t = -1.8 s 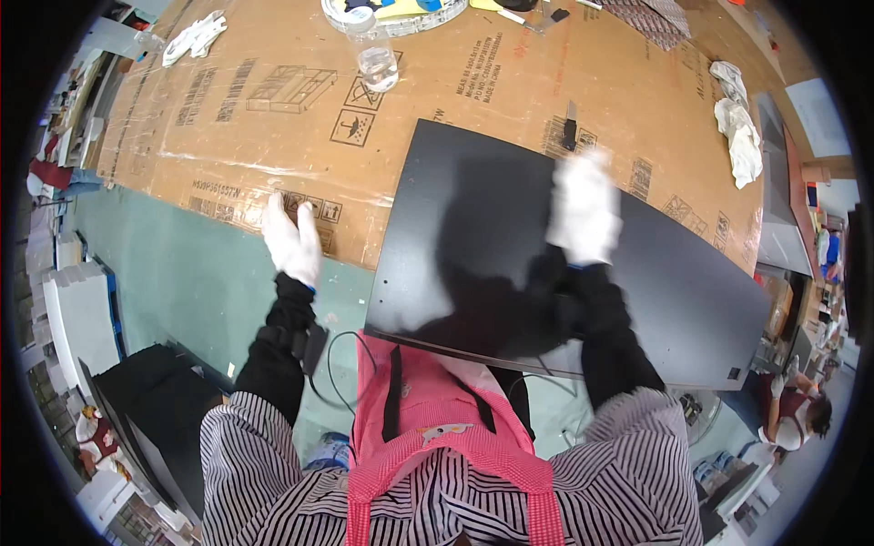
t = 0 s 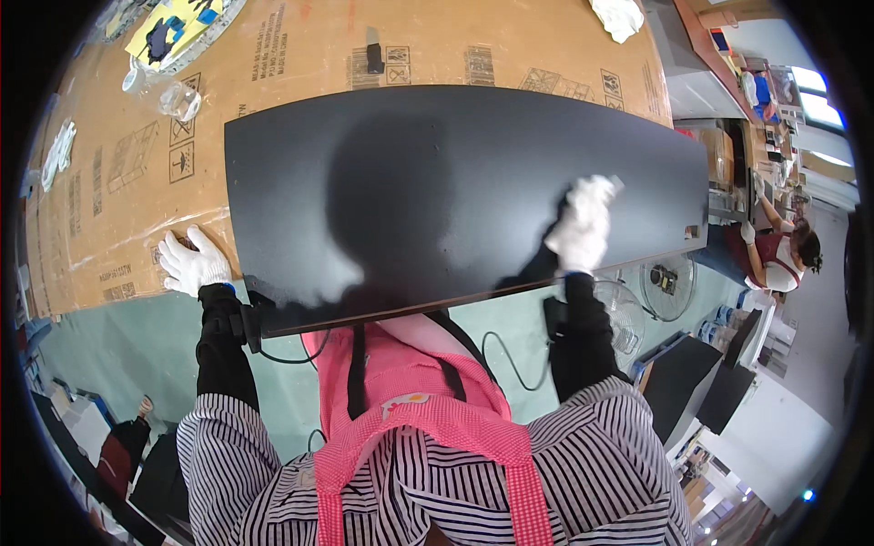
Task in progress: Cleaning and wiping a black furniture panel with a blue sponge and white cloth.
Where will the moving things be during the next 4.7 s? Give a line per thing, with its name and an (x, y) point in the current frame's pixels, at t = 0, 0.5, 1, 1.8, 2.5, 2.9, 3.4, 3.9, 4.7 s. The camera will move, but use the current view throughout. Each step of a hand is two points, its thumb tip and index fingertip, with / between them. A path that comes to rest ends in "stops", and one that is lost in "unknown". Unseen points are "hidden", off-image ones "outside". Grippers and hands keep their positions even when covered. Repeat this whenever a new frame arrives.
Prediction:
white wiping cloth: (595, 192) (589, 188) (572, 192) (570, 186) (434, 203) (572, 180) stops
right hand: (573, 213)/(580, 194) (571, 199)/(581, 186) (560, 207)/(553, 187) (553, 172)/(560, 177) (435, 233)/(435, 228) (548, 181)/(581, 163) (558, 194)/(551, 181) (546, 186)/(541, 177) (547, 183)/(571, 167)

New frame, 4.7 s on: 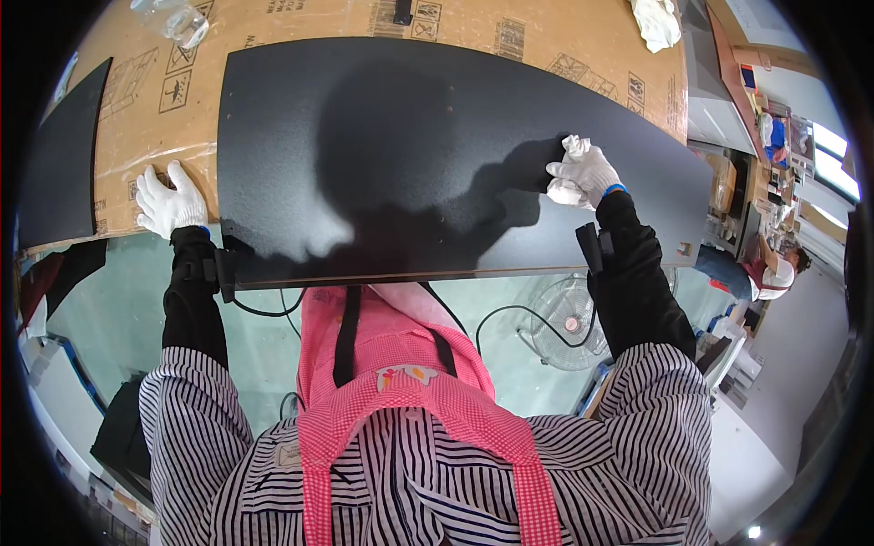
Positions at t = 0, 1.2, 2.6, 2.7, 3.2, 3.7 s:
white wiping cloth: (571, 168) (493, 75) (503, 103) (379, 42) (241, 271) (309, 210)
right hand: (545, 167)/(571, 156) (467, 82)/(474, 77) (495, 107)/(497, 88) (368, 60)/(369, 44) (270, 288)/(239, 273) (315, 266)/(293, 241)

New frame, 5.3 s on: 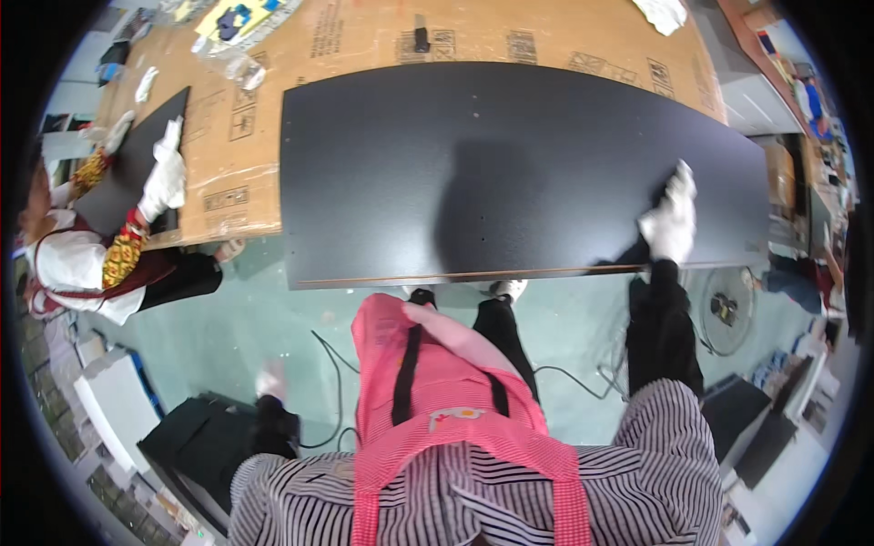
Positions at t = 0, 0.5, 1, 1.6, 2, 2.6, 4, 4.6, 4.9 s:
white wiping cloth: (676, 191) (450, 73) (479, 51) (560, 62) (539, 169) (721, 143) (515, 71) (334, 116) (346, 119)
left hand: (278, 370)/(273, 355) (407, 371)/(411, 363) (409, 309)/(419, 304) (459, 242)/(468, 240) (469, 196)/(435, 153) (400, 369)/(399, 341) (267, 242)/(237, 206) (361, 139)/(346, 116) (360, 136)/(354, 129)
right hand: (672, 194)/(680, 167) (447, 80)/(448, 60) (479, 66)/(481, 56) (548, 81)/(550, 45) (549, 202)/(538, 169) (718, 151)/(725, 149) (513, 104)/(518, 69) (368, 91)/(357, 97) (402, 38)/(425, 37)

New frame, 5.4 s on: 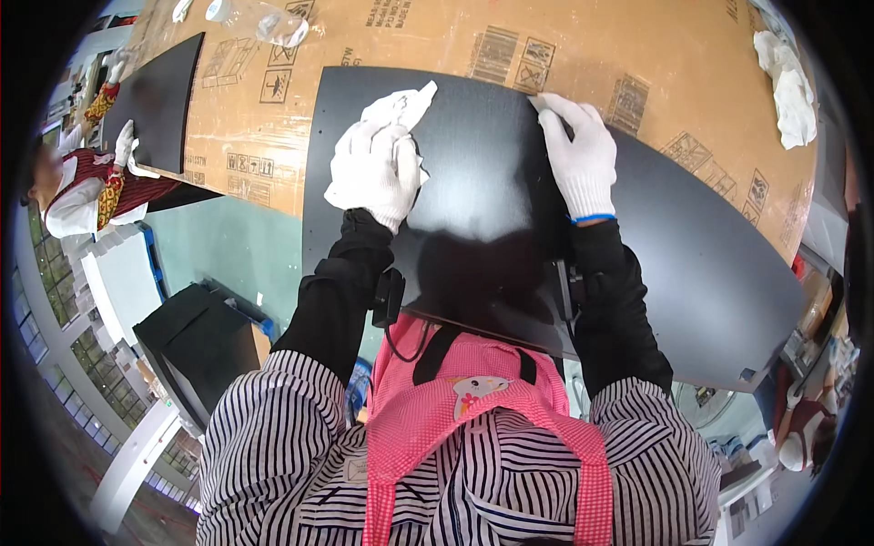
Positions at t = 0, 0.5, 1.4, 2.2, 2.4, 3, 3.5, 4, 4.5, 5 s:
white wiping cloth: (400, 113) (399, 112) (413, 118) stops
small scraper blade with black grip: (539, 105) (550, 120) (515, 137) (513, 139) (512, 139) (513, 138) (539, 120) (526, 108) stops
right hand: (546, 112)/(547, 98) (553, 119)/(559, 113) (523, 139)/(529, 130) (527, 143)/(531, 132) (525, 144)/(528, 132) (530, 142)/(535, 129) (551, 125)/(559, 116) (538, 111)/(545, 101) stops

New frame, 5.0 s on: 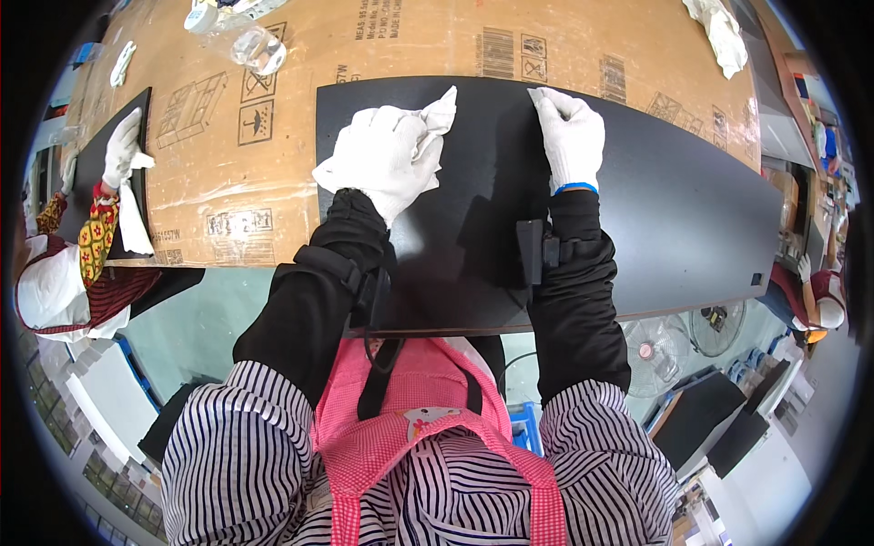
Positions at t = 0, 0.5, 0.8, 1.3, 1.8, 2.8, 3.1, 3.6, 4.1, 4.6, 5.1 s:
white wiping cloth: (433, 123) (433, 123) (432, 123) (432, 124) (437, 109) (482, 95) (658, 151) (443, 91) (358, 212) (452, 269) (566, 206)
small scraper blade with black grip: (534, 96) (534, 96) (531, 96) (533, 99) (601, 162) (635, 212) (683, 243) (692, 251) (652, 195) (462, 65) (462, 65)
left hand: (430, 141)/(420, 131) (429, 142)/(419, 130) (428, 143)/(418, 130) (427, 142)/(417, 133) (440, 125)/(444, 89) (494, 121)/(497, 87) (668, 177)/(661, 167) (455, 127)/(464, 90) (362, 245)/(353, 176) (456, 291)/(442, 252) (301, 252)/(324, 249)
right hand: (545, 100)/(543, 91) (545, 99)/(544, 91) (544, 99)/(542, 89) (542, 101)/(540, 92) (613, 144)/(603, 136) (651, 195)/(637, 182) (700, 230)/(686, 245) (706, 240)/(702, 236) (660, 182)/(653, 176) (475, 217)/(482, 178) (546, 232)/(543, 214)

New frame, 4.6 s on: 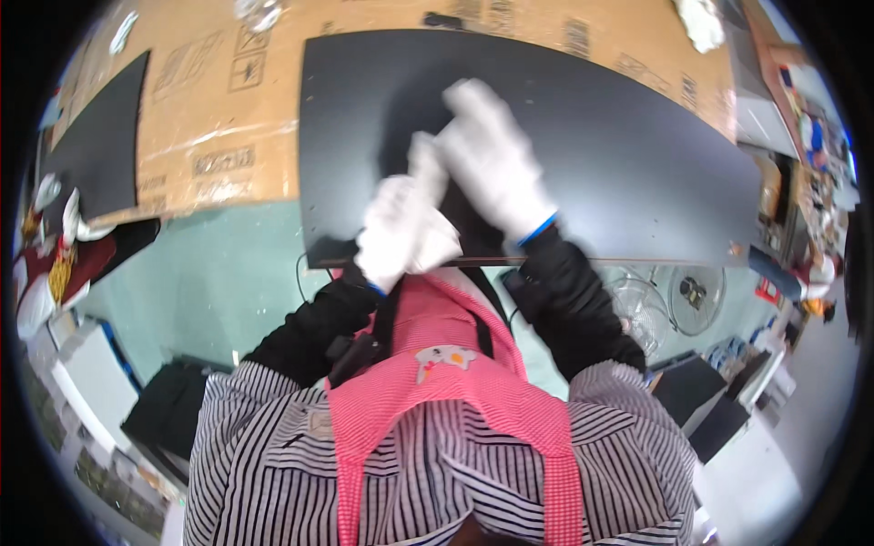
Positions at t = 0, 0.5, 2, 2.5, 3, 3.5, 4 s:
white wiping cloth: (427, 198) (539, 149) (459, 145) (729, 208) (658, 106) (758, 183) (708, 166)
left hand: (430, 219)/(418, 182) (286, 178)/(307, 184) (410, 231)/(425, 257) (411, 237)/(425, 259) (428, 236)/(373, 258) (608, 188)/(589, 143) (601, 177)/(577, 130)
right hand: (448, 139)/(456, 107) (519, 172)/(516, 156) (477, 195)/(455, 170) (720, 195)/(732, 198) (653, 141)/(652, 146) (751, 180)/(757, 178) (702, 206)/(699, 191)

